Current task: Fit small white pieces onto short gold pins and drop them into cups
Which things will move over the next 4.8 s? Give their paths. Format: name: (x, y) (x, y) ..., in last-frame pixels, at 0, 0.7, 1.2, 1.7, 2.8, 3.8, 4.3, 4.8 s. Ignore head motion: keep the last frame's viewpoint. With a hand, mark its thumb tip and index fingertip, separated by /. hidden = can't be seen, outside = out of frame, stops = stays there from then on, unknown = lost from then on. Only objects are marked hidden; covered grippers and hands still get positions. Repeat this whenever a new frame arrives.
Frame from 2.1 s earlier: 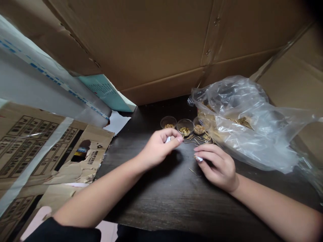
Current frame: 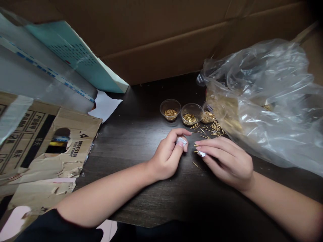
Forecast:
small folded white paper piece: (182, 141) (188, 144) (188, 145) hidden hidden hidden (180, 140) (174, 146)
small crumpled white paper piece: (201, 153) (199, 152) (199, 152) (200, 149) (201, 149) (198, 151) (203, 144) hidden
short gold pin: (196, 151) (194, 150) (194, 148) (195, 146) (195, 147) (194, 149) (194, 142) (191, 145)
left hand: (185, 143)/(190, 136) (191, 147)/(192, 140) (191, 148)/(191, 146) (190, 147)/(192, 145) (190, 148)/(192, 148) (190, 150)/(193, 150) (184, 142)/(187, 143) (187, 144)/(185, 148)
right hand: (202, 154)/(196, 151) (201, 153)/(194, 150) (201, 152)/(194, 149) (200, 149)/(195, 147) (200, 150)/(196, 150) (198, 152)/(194, 153) (200, 146)/(198, 144) (203, 150)/(193, 145)

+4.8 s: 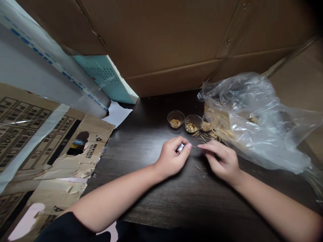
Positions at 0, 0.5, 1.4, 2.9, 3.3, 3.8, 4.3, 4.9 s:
small folded white paper piece: (181, 148) (181, 151) (184, 154) (185, 154) (184, 151) (184, 152) (186, 156) (184, 156)
short gold pin: (195, 147) (197, 150) (198, 152) stops
left hand: (192, 146)/(190, 150) (193, 148)/(193, 152) (197, 153)/(198, 153) (201, 155)/(200, 153) (197, 150)/(195, 153) (197, 151)/(196, 154) (198, 154)/(199, 155) (197, 153)/(197, 153)
right hand: (205, 151)/(197, 147) (202, 155)/(198, 152) (202, 155)/(200, 153) stops

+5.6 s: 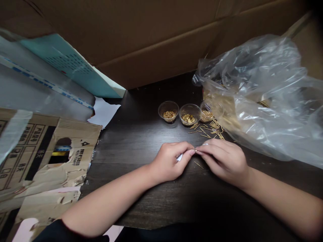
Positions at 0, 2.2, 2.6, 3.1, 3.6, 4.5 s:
small folded white paper piece: (180, 157) (175, 147) (175, 147) (176, 148) (177, 149) (177, 146)
left hand: (194, 152)/(196, 155) (196, 150)/(190, 145) (195, 149)/(190, 146) (195, 150)/(190, 147) (194, 149)/(191, 150) (192, 146)/(187, 151)

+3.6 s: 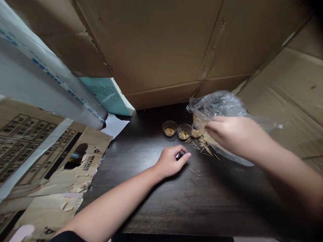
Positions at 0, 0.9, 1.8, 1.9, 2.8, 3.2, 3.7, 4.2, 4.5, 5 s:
small crumpled white paper piece: hidden hidden (195, 145) (195, 144) (191, 150) (191, 151) (190, 152) (190, 151) stops
left hand: (190, 155)/(188, 157) (188, 152)/(185, 158) (188, 153)/(189, 154) (188, 153)/(189, 154) (186, 151)/(186, 158) (187, 151)/(186, 159) (186, 152)/(187, 158) (186, 152)/(186, 157) (187, 153)/(187, 158) (183, 155)/(181, 158)
right hand: (211, 129)/(212, 133) (198, 131)/(198, 131) (191, 152)/(188, 151) (192, 152)/(188, 150) (193, 152)/(187, 143) (192, 153)/(186, 145) (192, 154)/(186, 147) (192, 154)/(186, 148) (191, 154)/(186, 148) (191, 154)/(186, 153)

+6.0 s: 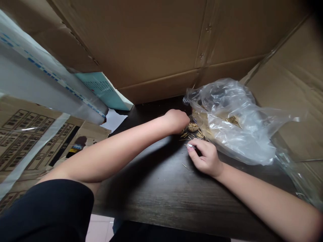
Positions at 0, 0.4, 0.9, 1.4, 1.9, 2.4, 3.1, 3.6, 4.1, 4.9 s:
small folded white paper piece: hidden hidden hidden (169, 146) (169, 147) (177, 145) (180, 147) stops
left hand: (178, 127)/(180, 128) (178, 126)/(179, 126) (178, 125)/(180, 126) (186, 149)/(184, 150) (185, 148)/(182, 152) (182, 148)/(183, 145) (183, 144)/(181, 146) (182, 144)/(179, 147) (184, 146)/(182, 148) (181, 149)/(182, 150)
right hand: (189, 147)/(188, 149) (189, 146)/(187, 147) (190, 142)/(188, 143) (187, 147)/(184, 146) (186, 149)/(183, 148) (190, 145)/(190, 144) (188, 147)/(187, 146) (187, 147)/(186, 146) (186, 148)/(185, 147) (185, 149)/(184, 150)

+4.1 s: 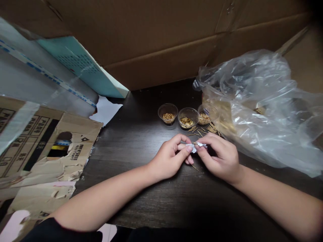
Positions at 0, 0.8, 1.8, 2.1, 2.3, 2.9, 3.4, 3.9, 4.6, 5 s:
small crumpled white paper piece: (201, 145) (199, 147) (202, 146) (201, 147) (203, 147) (201, 147) (198, 149) stops
short gold pin: (195, 144) (193, 146) (193, 147) (192, 147) (194, 147) (193, 147) stops
left hand: (195, 146)/(191, 147) (191, 148)/(190, 149) (190, 148)/(190, 150) (190, 149)/(190, 150) (191, 150)/(191, 151) (192, 149)/(191, 151) (192, 152)/(189, 153) (187, 154)/(189, 155) (188, 152)/(190, 154) (194, 149)/(189, 152)
right hand: (197, 148)/(196, 147) (195, 148)/(195, 150) (196, 148)/(197, 153) (195, 149)/(197, 153) (197, 148)/(197, 153) (196, 149)/(197, 154) (195, 152)/(196, 157) stops

